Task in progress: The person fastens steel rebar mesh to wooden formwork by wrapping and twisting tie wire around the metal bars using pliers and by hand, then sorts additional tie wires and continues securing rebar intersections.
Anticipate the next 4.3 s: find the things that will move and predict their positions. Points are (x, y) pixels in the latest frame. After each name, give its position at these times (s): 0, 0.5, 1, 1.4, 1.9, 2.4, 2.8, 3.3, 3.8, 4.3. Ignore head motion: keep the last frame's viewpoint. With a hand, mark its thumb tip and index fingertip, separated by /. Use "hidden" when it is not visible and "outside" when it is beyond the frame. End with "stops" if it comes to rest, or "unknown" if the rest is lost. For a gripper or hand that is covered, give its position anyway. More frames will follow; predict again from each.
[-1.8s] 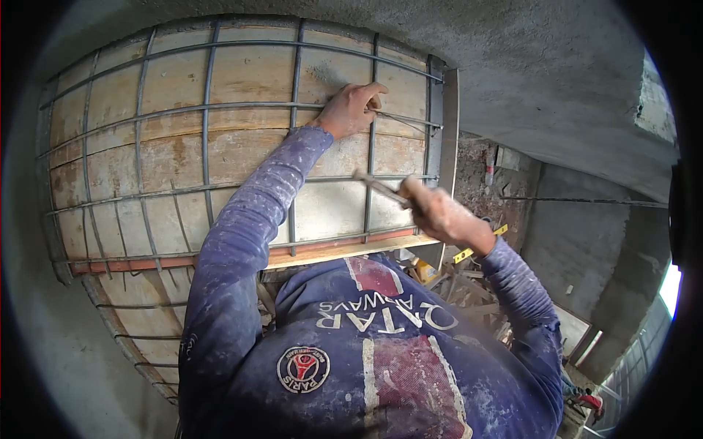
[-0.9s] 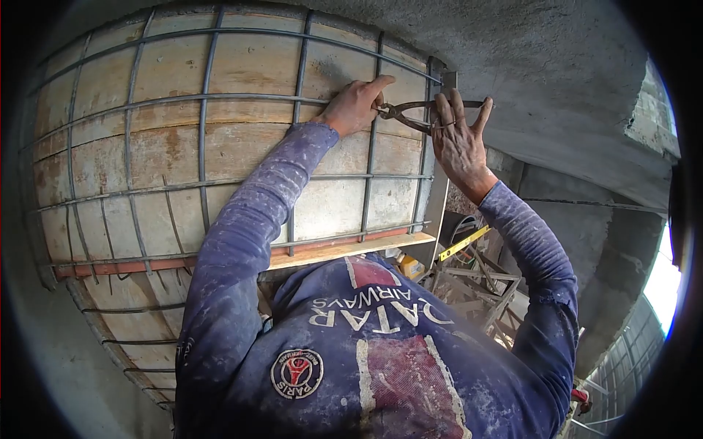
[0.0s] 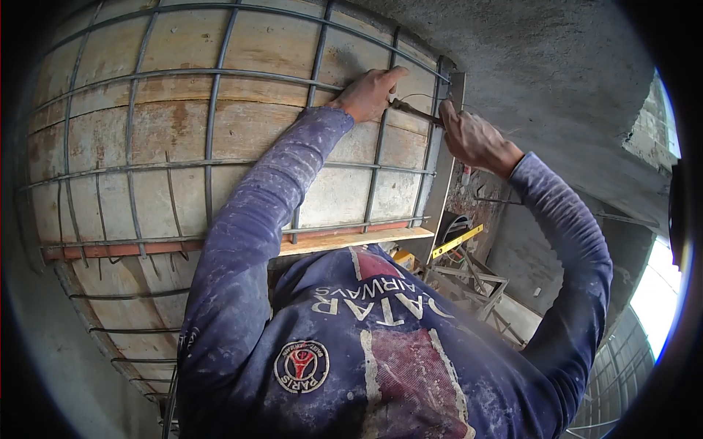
rusty long-handled pliers: (431, 119) (429, 120) (427, 114) (428, 119) (423, 126) (420, 137) (418, 139) (420, 141) (432, 138) (427, 142)
thin steel tie wire: (417, 97) (412, 110) (412, 127) (422, 123) (439, 112) (426, 133) (428, 140) (420, 147) (429, 148) (438, 145)
right hand: (447, 127)/(447, 108) (450, 118)/(450, 104) (456, 130)/(447, 103) (449, 137)/(453, 112) (438, 132)/(438, 153) (432, 136)/(434, 161) (424, 169)/(438, 151) (440, 151)/(425, 164) (446, 166)/(470, 136) (449, 153)/(437, 160)

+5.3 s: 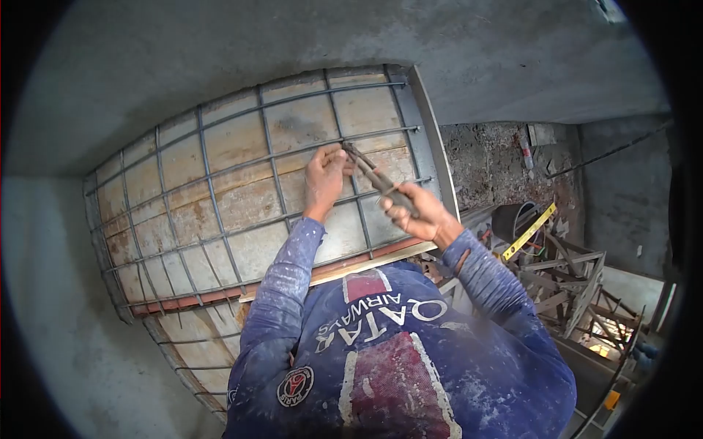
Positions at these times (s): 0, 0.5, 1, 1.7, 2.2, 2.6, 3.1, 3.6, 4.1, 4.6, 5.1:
rusty long-handled pliers: (378, 179) (381, 209) (402, 213) (414, 218) (419, 209) (414, 204) (414, 195) (412, 193) (432, 186) stops
thin steel tie wire: (349, 167) (362, 199) (393, 210) (405, 210) (405, 203) (398, 203) (398, 198) (395, 201) (405, 207) (405, 207) (417, 200)
left hand: (343, 153)/(341, 148) (359, 175)/(361, 174) (391, 184)/(391, 181) (413, 196)/(410, 193) (403, 203)/(404, 200) (400, 205)/(397, 202) (394, 198)/(393, 194) (395, 203)/(390, 198) (399, 213)/(399, 204) (400, 216)/(402, 202) (407, 234)/(407, 226)
right hand: (397, 184)/(377, 182) (386, 231)/(380, 223) (399, 231)/(391, 225) (406, 233)/(393, 225) (410, 218)/(400, 214) (404, 214)/(396, 209) (408, 198)/(396, 198) (405, 200)/(395, 196) (425, 191)/(413, 179) (426, 188)/(414, 177) (425, 180)/(418, 169)

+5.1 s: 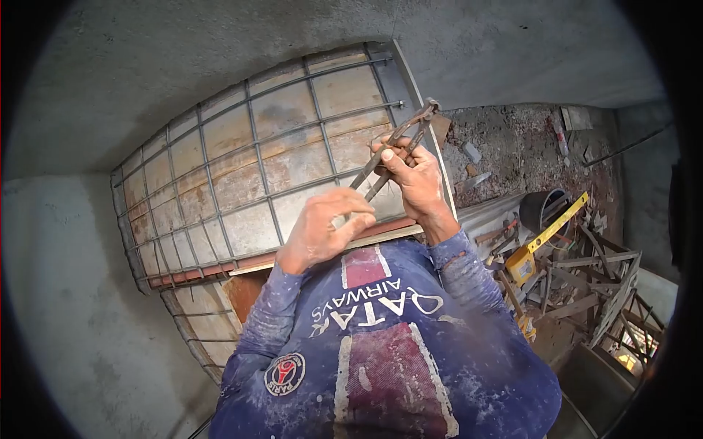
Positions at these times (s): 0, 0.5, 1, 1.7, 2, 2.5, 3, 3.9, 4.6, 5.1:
rusty long-handled pliers: (392, 156) (382, 157) (374, 171) (363, 191) (335, 192) (329, 207) stops
thin steel tie wire: (379, 176) (363, 182) (356, 190) (277, 219) (270, 220) (278, 173) (356, 165) (391, 174) (341, 151) (328, 152)
left hand: (357, 210)/(358, 202) (355, 180)/(357, 179) (338, 177)/(355, 170) (252, 171)/(260, 177) (231, 187)/(241, 190) (252, 198)/(263, 202) (320, 194)/(337, 196) (348, 218)/(345, 219) (336, 158)/(340, 146) (323, 147)/(323, 144)
right hand: (384, 153)/(382, 142) (377, 163)/(366, 150) (374, 167)/(357, 152) (365, 187)/(366, 181) (327, 188)/(329, 180) (307, 123)/(291, 129) (394, 104)/(388, 106) (457, 80)/(448, 75) (352, 146)/(346, 134) (335, 157)/(338, 162)

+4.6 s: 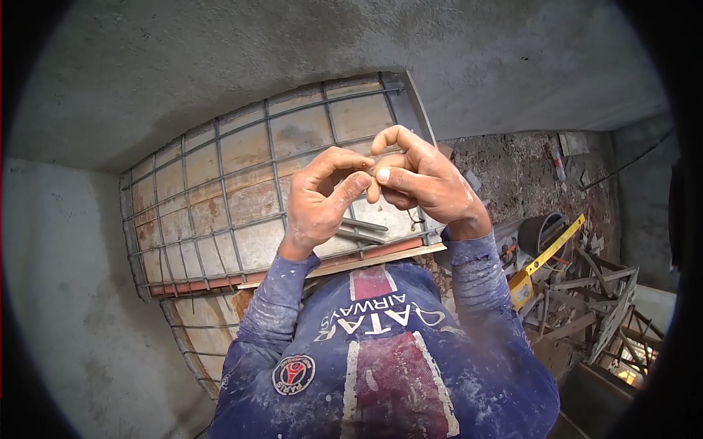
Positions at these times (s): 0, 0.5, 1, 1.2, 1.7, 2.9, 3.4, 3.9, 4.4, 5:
thin steel tie wire: (371, 171) (354, 172) (342, 164) (358, 141) (342, 110) (341, 112) (340, 111) (340, 113) (339, 113) (331, 112)
left hand: (367, 177)/(370, 166) (350, 167)/(350, 165) (330, 153)/(334, 157) (326, 130)/(324, 130) (318, 112)/(315, 105) (337, 122)/(323, 130) (336, 125)/(324, 131) (344, 132)/(325, 139) (336, 134)/(325, 141) (332, 132)/(325, 135)
right hand: (382, 167)/(375, 157) (360, 177)/(361, 182) (353, 165)/(353, 170) (361, 138)/(360, 143) (352, 113)/(358, 117) (352, 114)/(357, 115) (347, 114)/(356, 113) (348, 115)/(355, 116) (346, 116)/(354, 115) (335, 108)/(338, 112)

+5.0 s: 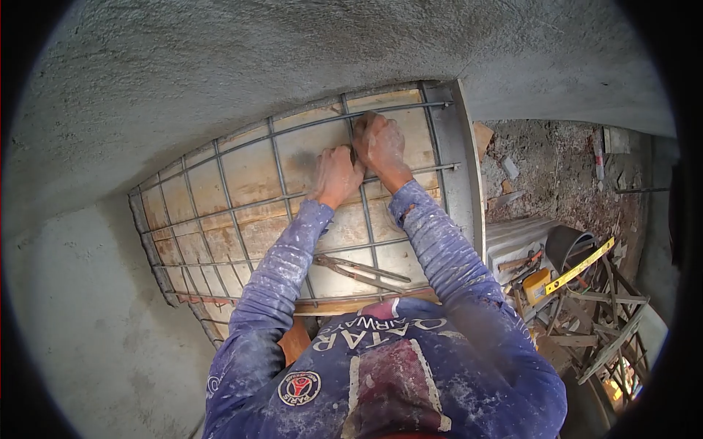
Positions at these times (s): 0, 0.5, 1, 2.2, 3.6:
left hand: (355, 158)/(346, 159) (331, 111)/(331, 111) (340, 114)/(338, 110) (343, 116)/(343, 112) (338, 121)/(338, 102)
right hand: (358, 124)/(363, 126) (368, 124)/(373, 127) (358, 123)/(365, 124) (367, 124)/(370, 124) (359, 110)/(351, 122)

